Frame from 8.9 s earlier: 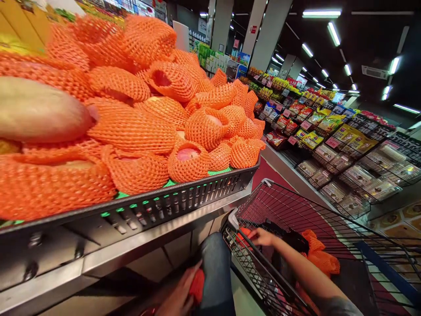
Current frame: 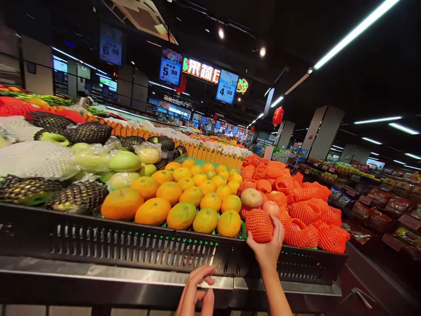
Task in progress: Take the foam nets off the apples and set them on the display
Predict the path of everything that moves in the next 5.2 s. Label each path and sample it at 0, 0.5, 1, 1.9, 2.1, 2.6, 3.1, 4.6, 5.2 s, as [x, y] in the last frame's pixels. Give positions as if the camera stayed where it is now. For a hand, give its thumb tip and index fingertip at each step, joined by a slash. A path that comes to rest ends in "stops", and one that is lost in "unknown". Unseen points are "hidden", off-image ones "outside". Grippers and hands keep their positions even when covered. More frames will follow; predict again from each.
red-yellow apple: [259, 226] [265, 259] [223, 282] [241, 306] [238, 310] [256, 301] [259, 227] [250, 229] [250, 229]
orange foam net: [259, 226] [265, 259] [218, 284] [231, 298] [209, 285] outside outside hidden hidden
right hand: [252, 229]/[269, 216] [254, 265]/[274, 237] unknown

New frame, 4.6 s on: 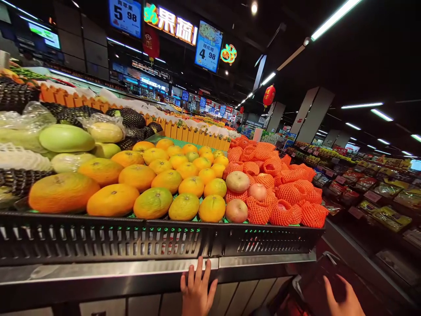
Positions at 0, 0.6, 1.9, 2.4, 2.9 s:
pink apple: [257, 191] [257, 191] [257, 191] [260, 191] [262, 178]
left hand: [210, 275]/[209, 262] [208, 276]/[212, 263] [238, 227]/[243, 212] [262, 202]/[257, 188] [266, 188]/[260, 172]

